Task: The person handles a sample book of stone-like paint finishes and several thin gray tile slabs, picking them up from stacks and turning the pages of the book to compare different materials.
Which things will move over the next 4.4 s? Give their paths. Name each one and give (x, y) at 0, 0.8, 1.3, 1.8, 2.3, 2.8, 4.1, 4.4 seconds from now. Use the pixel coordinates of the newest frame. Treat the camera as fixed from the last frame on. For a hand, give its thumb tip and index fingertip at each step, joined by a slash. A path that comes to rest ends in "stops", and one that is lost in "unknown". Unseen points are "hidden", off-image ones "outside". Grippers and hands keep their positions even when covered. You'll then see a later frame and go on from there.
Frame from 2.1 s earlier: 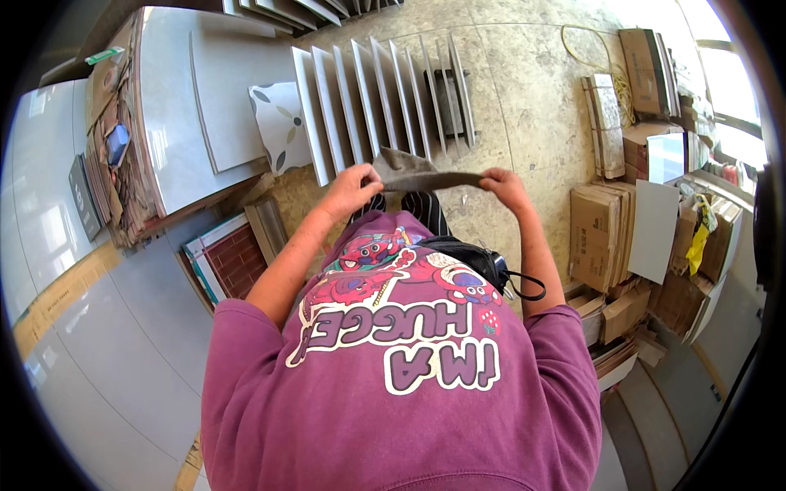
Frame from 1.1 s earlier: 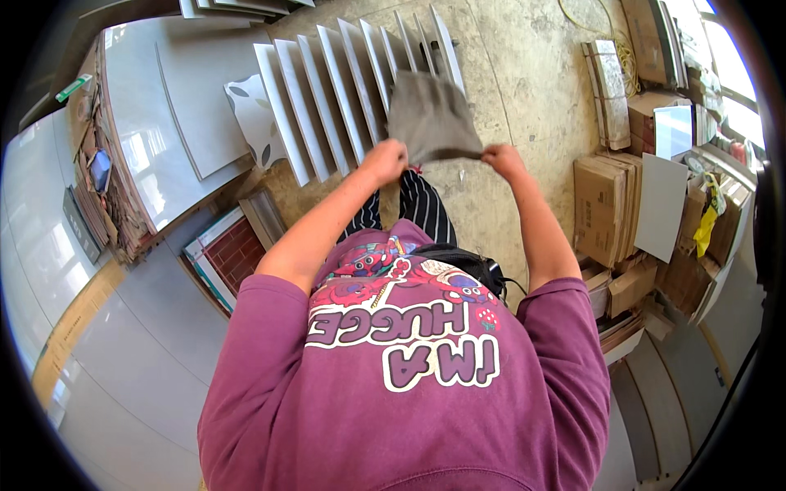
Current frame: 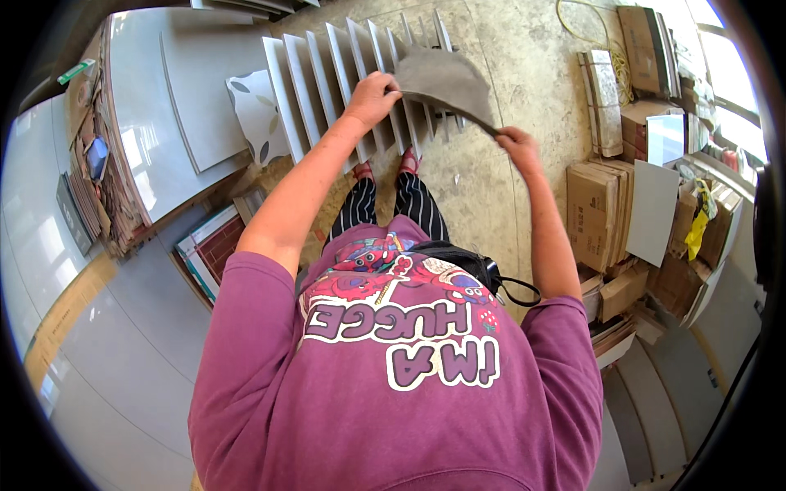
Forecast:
gray-brown cloth: (445, 83) (293, 149) (427, 77) (399, 55) (307, 133) (368, 158) (503, 214) (540, 197)
left hand: (396, 93)/(393, 90) (216, 159)/(215, 161) (386, 27)/(380, 24) (334, 48)/(329, 47) (245, 187)/(245, 190) (348, 211)/(344, 210) (465, 219)/(459, 215) (507, 209)/(503, 205)
right hand: (497, 138)/(496, 132) (349, 187)/(345, 181) (491, 118)/(490, 110) (424, 109)/(426, 103) (345, 187)/(341, 180) (449, 182)/(447, 178) (540, 221)/(539, 219) (572, 212)/(569, 211)

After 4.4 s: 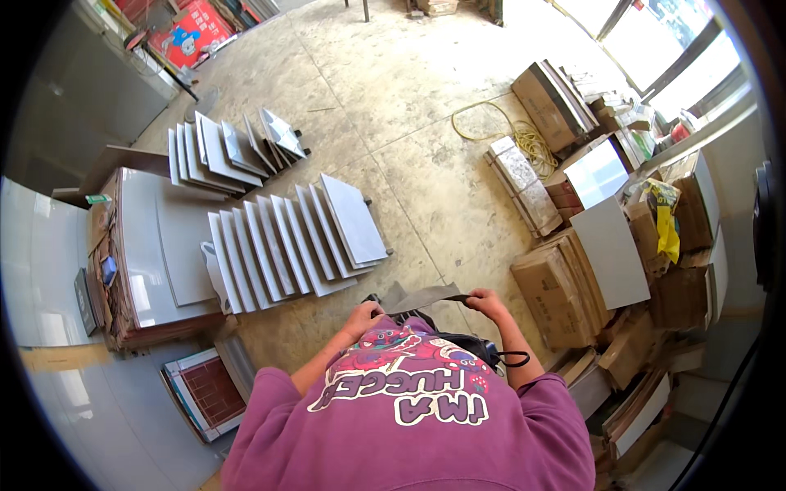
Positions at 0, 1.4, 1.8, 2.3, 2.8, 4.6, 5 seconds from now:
gray-brown cloth: (420, 297) (460, 161) (442, 145) (404, 115) (372, 97) (249, 84) (232, 80)
left hand: (384, 316)/(382, 314) (428, 174)/(424, 177) (427, 168)/(423, 171) (388, 140)/(384, 143) (358, 121)/(356, 125) (231, 100)/(228, 102) (212, 94)/(209, 96)
right hand: (467, 300)/(466, 300) (493, 149)/(491, 152) (472, 125)/(471, 127) (432, 92)/(432, 95) (390, 71)/(391, 75) (273, 63)/(272, 66) (257, 62)/(257, 64)

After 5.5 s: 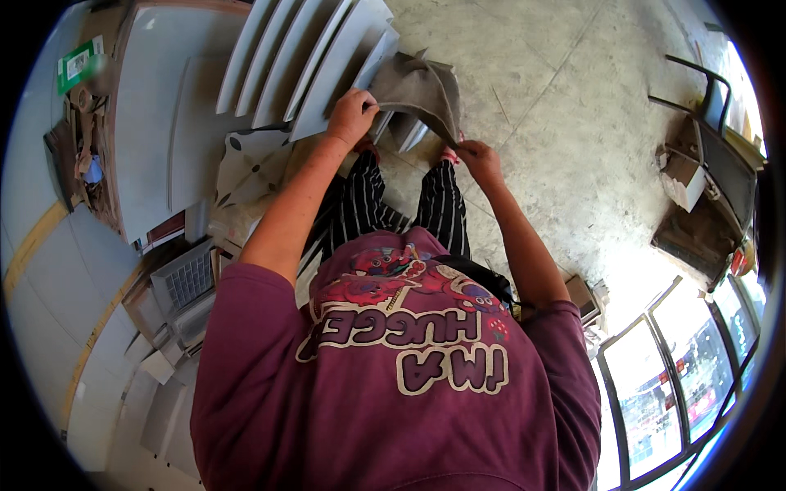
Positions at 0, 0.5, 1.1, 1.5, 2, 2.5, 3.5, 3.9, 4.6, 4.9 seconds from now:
gray-brown cloth: (420, 91) (386, 148) (404, 137) (439, 80) (402, 129) (420, 125) (377, 95) (376, 149) (401, 25) (360, 2)
left hand: (377, 107)/(373, 104) (354, 178)/(351, 178) (370, 132)/(365, 131) (384, 81)/(378, 79) (365, 165)/(361, 163) (373, 127)/(367, 125) (329, 137)/(325, 136) (329, 155)/(324, 155) (333, 2)/outside (294, 24)/(286, 22)
right hand: (461, 153)/(462, 145) (428, 193)/(427, 189) (451, 159)/(449, 153) (491, 120)/(490, 114) (435, 183)/(433, 179) (474, 137)/(472, 132) (415, 160)/(414, 153) (422, 164)/(422, 157) (477, 70)/(475, 60) (426, 72)/(427, 63)

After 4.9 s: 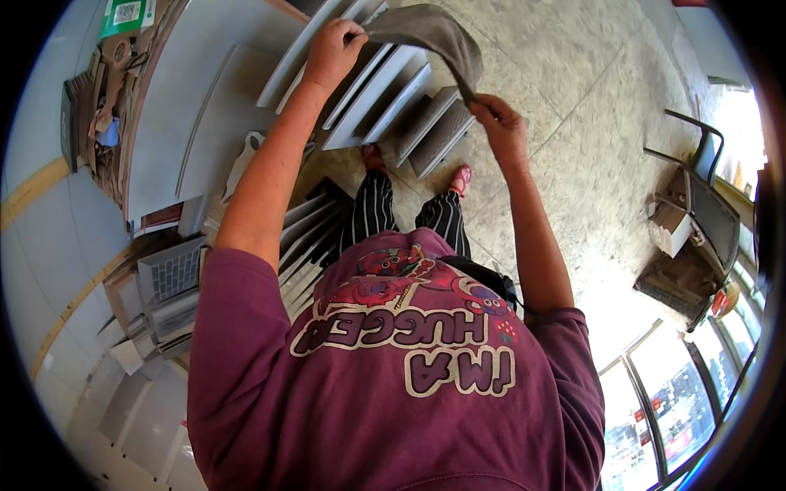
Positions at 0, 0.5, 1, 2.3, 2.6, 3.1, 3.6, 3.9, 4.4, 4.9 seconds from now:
gray-brown cloth: (430, 34) (342, 173) (355, 180) (360, 15) outside (307, 93) (274, 129) (230, 138) (253, 28) (318, 48)
left hand: (364, 38)/(358, 34) (306, 170)/(301, 169) (325, 209)/(321, 206) outside outside (243, 127)/(239, 126) (213, 154)/(210, 152) (182, 132)/(179, 131) (198, 2)/outside (256, 67)/(252, 66)
right hand: (473, 109)/(474, 101) (389, 194)/(389, 187) (391, 200)/(392, 193) (466, 47)/(469, 35) (398, 58)/(403, 49) (327, 161)/(329, 153) (294, 180)/(295, 172) (283, 171)/(283, 163) (341, 66)/(345, 55) (347, 117)/(352, 109)

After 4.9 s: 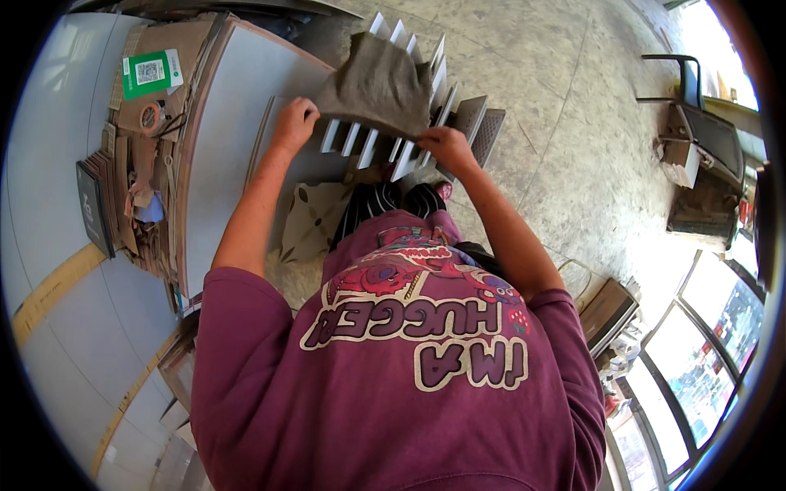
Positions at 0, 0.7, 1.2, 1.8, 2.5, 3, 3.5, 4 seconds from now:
gray-brown cloth: (378, 86) (358, 184) (356, 165) (402, 54) (373, 171) (373, 208) (438, 147) (436, 123)
left hand: (317, 113)/(312, 112) (305, 222)/(300, 221) (268, 140)/(263, 139) (324, 43)/(320, 40) (330, 231)/(327, 229) (335, 250)/(330, 249) (371, 139)/(364, 140) (371, 147)/(368, 148)
right hand: (423, 144)/(422, 137) (405, 213)/(398, 207) (428, 172)/(419, 168) (459, 110)/(457, 102) (412, 209)/(409, 206) (419, 220)/(414, 215) (492, 146)/(486, 140) (469, 172)/(469, 165)

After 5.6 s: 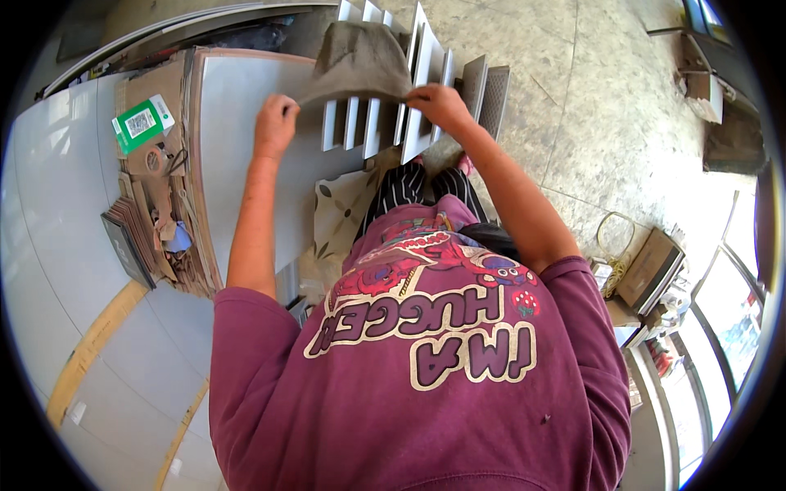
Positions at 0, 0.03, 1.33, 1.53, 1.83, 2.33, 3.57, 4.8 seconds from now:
gray-brown cloth: (359, 64) (360, 72) (405, 174) (434, 193) (462, 191) (477, 195) (653, 272) (646, 230)
left hand: (294, 104)/(291, 104) (299, 115)/(297, 115) (383, 237)/(377, 237) (403, 235)/(398, 237) (419, 217)/(410, 217) (424, 192)/(418, 188) (661, 230)/(660, 225) (656, 191)/(654, 184)
right hand: (412, 101)/(412, 95) (411, 111)/(411, 106) (468, 199)/(465, 194) (479, 198)/(479, 193) (493, 194)/(493, 190) (505, 215)/(503, 213) (654, 301)/(653, 296) (642, 261)/(638, 259)

